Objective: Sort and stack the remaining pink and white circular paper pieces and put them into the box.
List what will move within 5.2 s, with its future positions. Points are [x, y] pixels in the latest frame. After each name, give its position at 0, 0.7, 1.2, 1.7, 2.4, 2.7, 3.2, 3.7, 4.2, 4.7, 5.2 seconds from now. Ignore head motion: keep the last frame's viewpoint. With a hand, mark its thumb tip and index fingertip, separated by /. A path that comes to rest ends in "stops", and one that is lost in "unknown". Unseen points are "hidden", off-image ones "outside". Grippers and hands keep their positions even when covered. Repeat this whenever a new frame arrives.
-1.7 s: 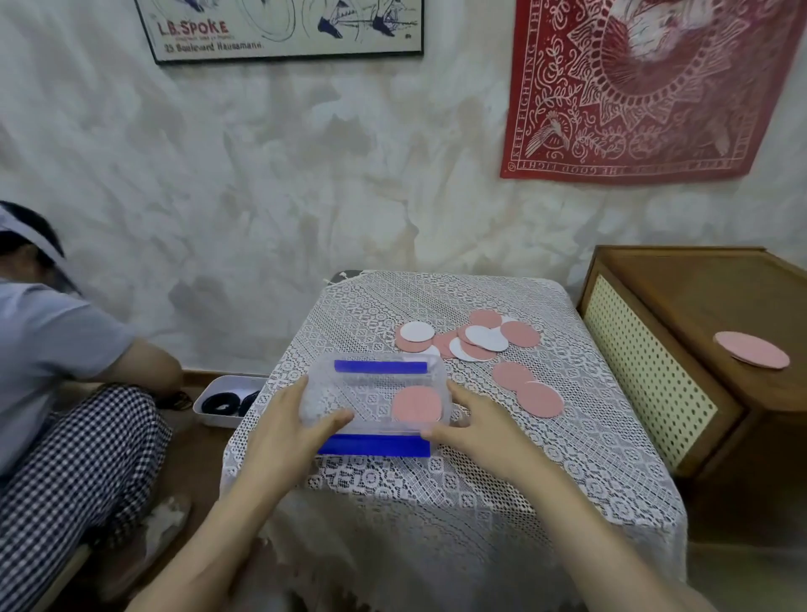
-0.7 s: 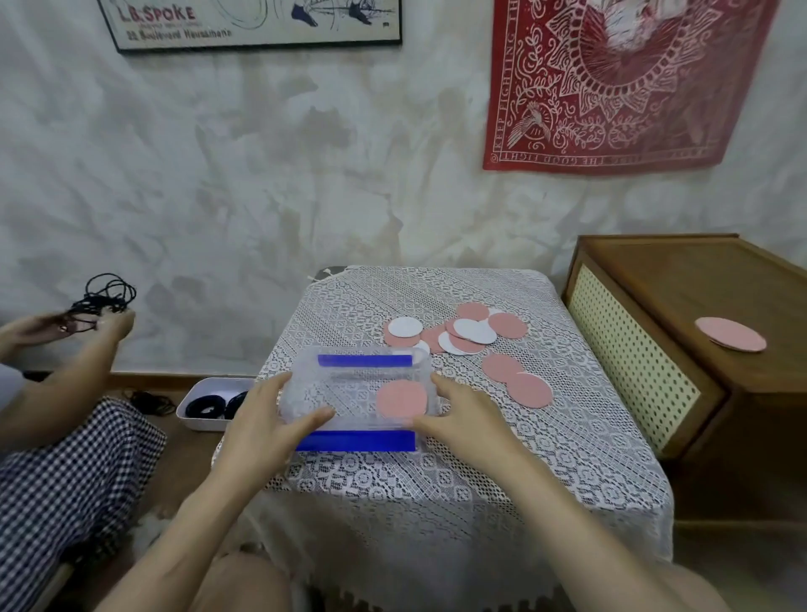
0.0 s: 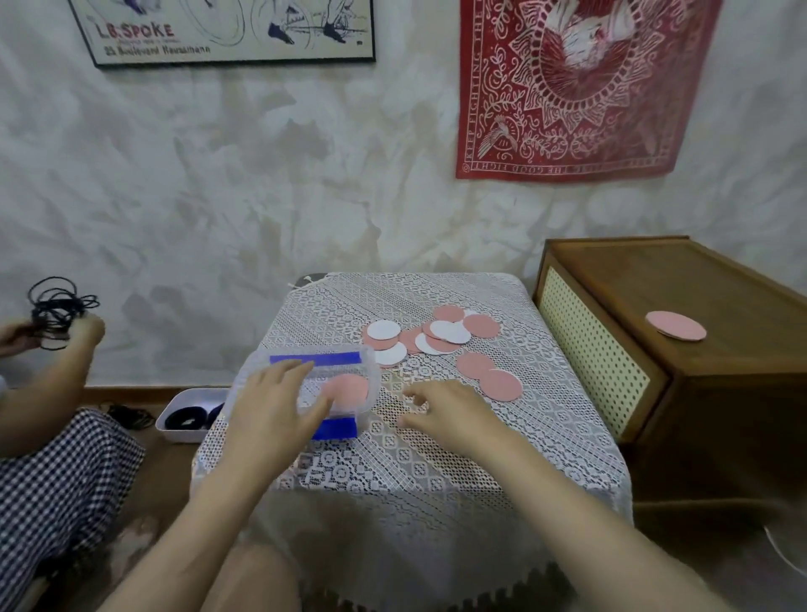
white paper circle: [383, 329] [383, 329] [383, 329] [409, 340] [444, 371] [444, 371] [444, 371] [444, 371] [445, 390] [443, 409] [441, 415]
white paper circle: [450, 332] [450, 332] [439, 333] [470, 352] [512, 379] [512, 379] [512, 379] [512, 379] [512, 379] [512, 379] [496, 381]
white paper circle: [388, 355] [388, 355] [399, 345] [421, 368] [435, 379] [427, 382] [437, 389] [434, 394] [430, 405] [424, 397] [419, 390]
white paper circle: [469, 314] [469, 314] [469, 314] [469, 314] [469, 314] [469, 314] [466, 321] [462, 328] stops
pink paper circle: [375, 336] [375, 336] [375, 336] [375, 336] [375, 336] [383, 330] [414, 359] stops
pink paper circle: [449, 313] [449, 313] [449, 313] [449, 313] [449, 313] [449, 313] [447, 312] [437, 340] [440, 350] stops
pink paper circle: [480, 326] [480, 326] [480, 326] [480, 326] [480, 326] [480, 326] [483, 321] [479, 339] [478, 356] stops
pink paper circle: hidden hidden hidden [406, 357] [419, 368] [416, 370] [415, 372] [415, 378] hidden hidden hidden
left hand: [329, 390]/[308, 364] [460, 380]/[444, 365] [432, 356]/[405, 338] [435, 378]/[426, 364] [450, 396]/[437, 390] [442, 405]/[432, 401] [439, 406]/[429, 392] [446, 397]/[431, 367] [439, 406]/[431, 374] [442, 402]/[434, 374] [432, 394]/[431, 406]
right hand: [395, 418]/[402, 383] [481, 364]/[478, 346] [432, 338]/[427, 334] [434, 336]/[424, 333] [424, 343]/[410, 338] [407, 338]/[383, 329] [447, 325]/[441, 317] [447, 346]/[440, 344] [440, 395]/[446, 372] [442, 386]/[446, 387] [483, 371]/[479, 373]

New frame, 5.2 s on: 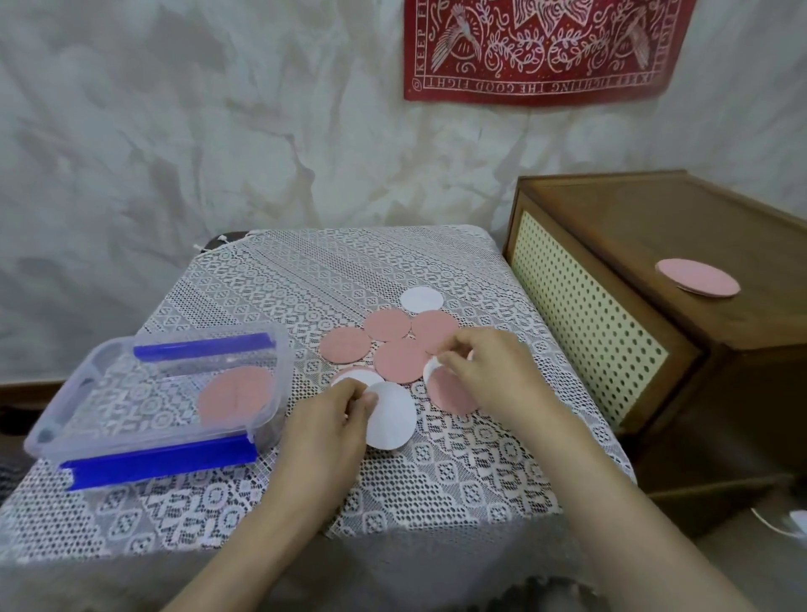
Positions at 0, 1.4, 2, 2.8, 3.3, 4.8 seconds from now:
white paper circle: [462, 357] [396, 399] [386, 399] hidden hidden hidden
white paper circle: hidden hidden [448, 367] [384, 418] [379, 426] [160, 379]
left hand: [370, 389]/[369, 407] [380, 405]/[389, 385] [364, 393]/[382, 363] [363, 412]/[378, 371] [358, 425]/[369, 380] [47, 420]/[25, 404]
right hand: [441, 351]/[437, 354] [406, 382]/[413, 386] [457, 362]/[464, 356] [408, 408]/[397, 393] [398, 414]/[398, 417] [195, 363]/[189, 358]

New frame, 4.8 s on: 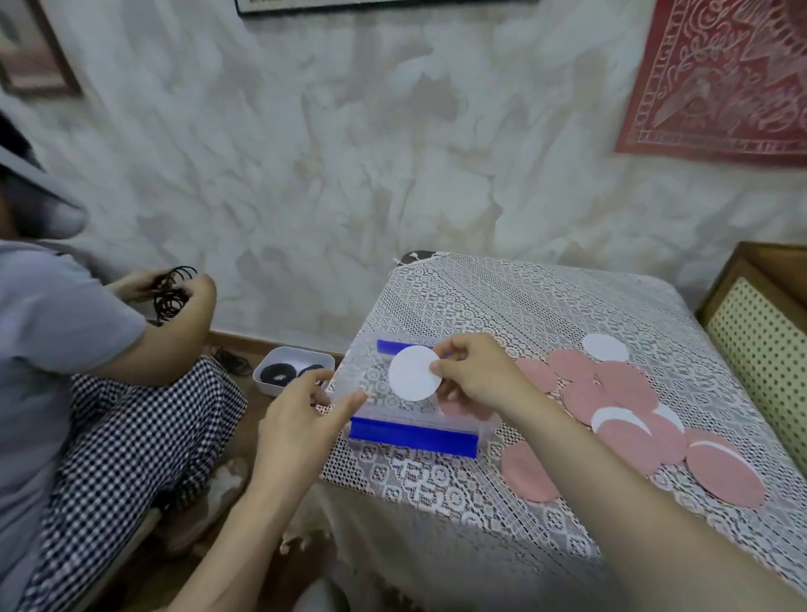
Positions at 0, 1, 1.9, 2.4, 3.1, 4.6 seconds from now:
white paper circle: [415, 374] [392, 386] [390, 385] [391, 382] [400, 383] [400, 383]
pink paper circle: [627, 445] [627, 445] [627, 445] [627, 445] [627, 445] [613, 477]
left hand: [363, 387]/[333, 369] [384, 400]/[356, 350] [387, 395]/[355, 342] [385, 395]/[355, 342] [427, 374]/[404, 347] [630, 451]/[619, 434]
right hand: [435, 366]/[430, 361] [405, 364]/[407, 358] [403, 402]/[403, 371] [397, 398]/[400, 367] [454, 372]/[460, 361] [629, 450]/[633, 452]

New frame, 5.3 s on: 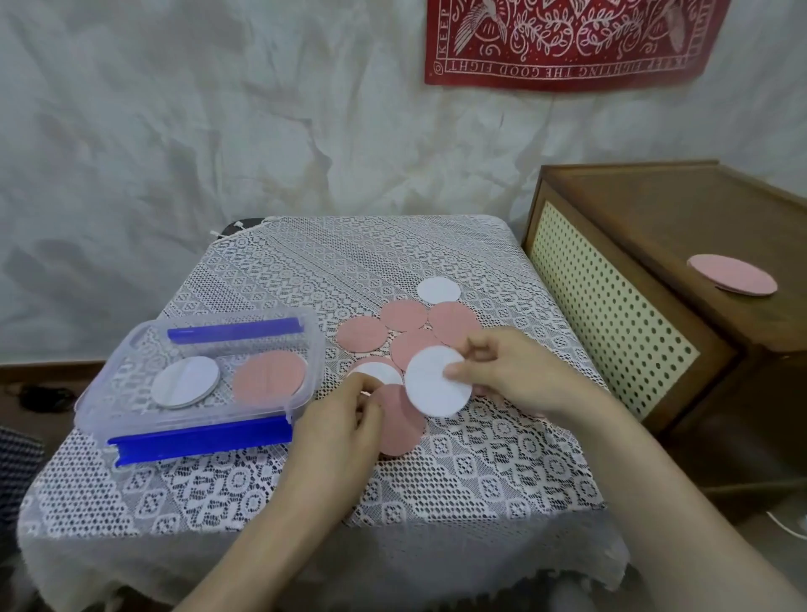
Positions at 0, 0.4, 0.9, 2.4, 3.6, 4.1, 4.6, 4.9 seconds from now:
white paper circle: [376, 375] [376, 375] [368, 379] [439, 418] [411, 412] [354, 416] [221, 354] [172, 364]
white paper circle: [438, 381] [398, 426] [375, 434] hidden hidden hidden hidden hidden
pink paper circle: [396, 420] [393, 465] [371, 474] hidden hidden hidden hidden hidden
left hand: [373, 396]/[389, 395] [383, 417]/[392, 400] [361, 423]/[375, 409] [406, 408]/[424, 375] [391, 423]/[414, 384] [300, 458]/[312, 446] [97, 387]/[96, 383] [101, 388]/[93, 358]
right hand: [446, 369]/[448, 371] [396, 416]/[417, 406] [370, 390]/[372, 363] [443, 423]/[451, 413] [440, 397]/[424, 390] [385, 397]/[369, 393] [265, 341]/[252, 340] [211, 347]/[193, 346]

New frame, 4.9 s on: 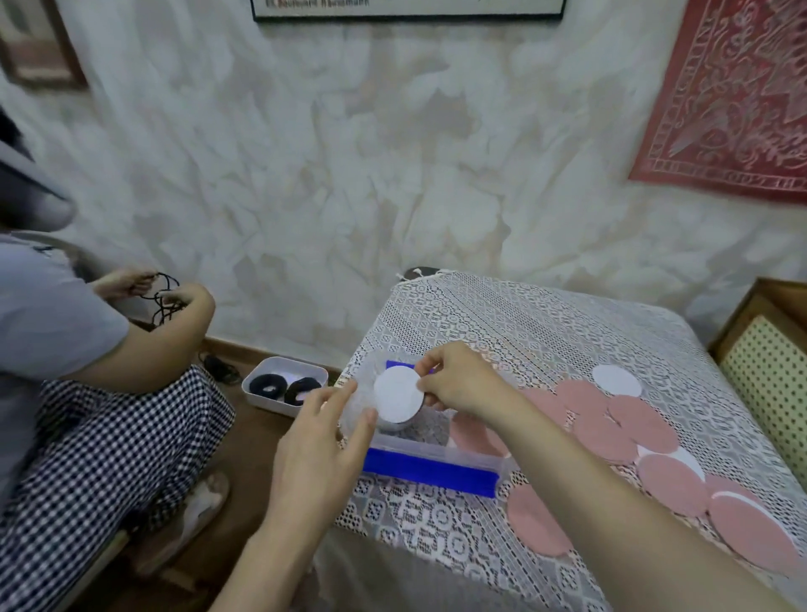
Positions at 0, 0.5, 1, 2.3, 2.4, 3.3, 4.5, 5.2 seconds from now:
pink paper circle: [673, 485] [673, 485] [673, 485] hidden hidden [658, 480] [639, 511] hidden
pink paper circle: [753, 533] [753, 533] [753, 533] hidden hidden hidden [723, 516] [620, 502]
left hand: [371, 406]/[356, 376] [368, 404]/[357, 372] [369, 405]/[359, 373] [567, 415]/[538, 399] [604, 430]/[576, 410] [640, 496]/[626, 472] [639, 493]/[626, 502] [624, 490]/[629, 458]
right hand: [425, 387]/[416, 384] [416, 387]/[410, 381] [401, 426]/[401, 393] [590, 420]/[585, 404] [630, 438]/[622, 420] [668, 476]/[667, 438] [749, 498]/[758, 511] [698, 489]/[706, 499]

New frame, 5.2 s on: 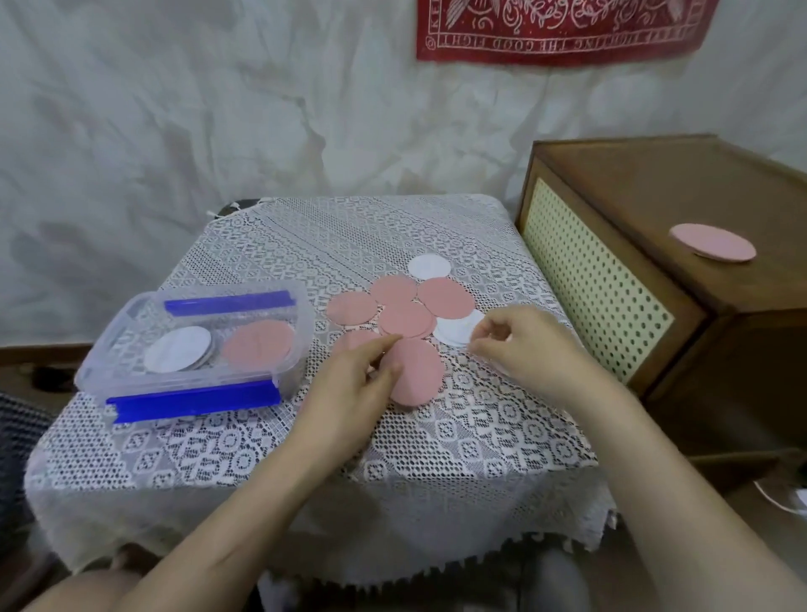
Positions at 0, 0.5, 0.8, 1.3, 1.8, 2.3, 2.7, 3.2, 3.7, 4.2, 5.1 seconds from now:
white paper circle: hidden [520, 364] [459, 358] [417, 363] [418, 355] [403, 367] [379, 379] [243, 335] [163, 337] [165, 350] [172, 345]
left hand: [398, 357]/[405, 328] [404, 353]/[405, 321] [405, 353]/[408, 322] [406, 356]/[405, 316] [401, 351]/[406, 327] [382, 366]/[388, 349] [313, 408]/[309, 401] [162, 365]/[145, 375] [114, 355]/[91, 326] stops
right hand: [467, 338]/[475, 344] [511, 353]/[527, 343] [467, 345]/[470, 344] [428, 355]/[440, 354] [436, 348]/[436, 348] [432, 361]/[420, 346] [408, 369]/[395, 355] [281, 325]/[264, 316] [193, 319]/[178, 311] [183, 330]/[185, 326] [190, 360]/[186, 328]

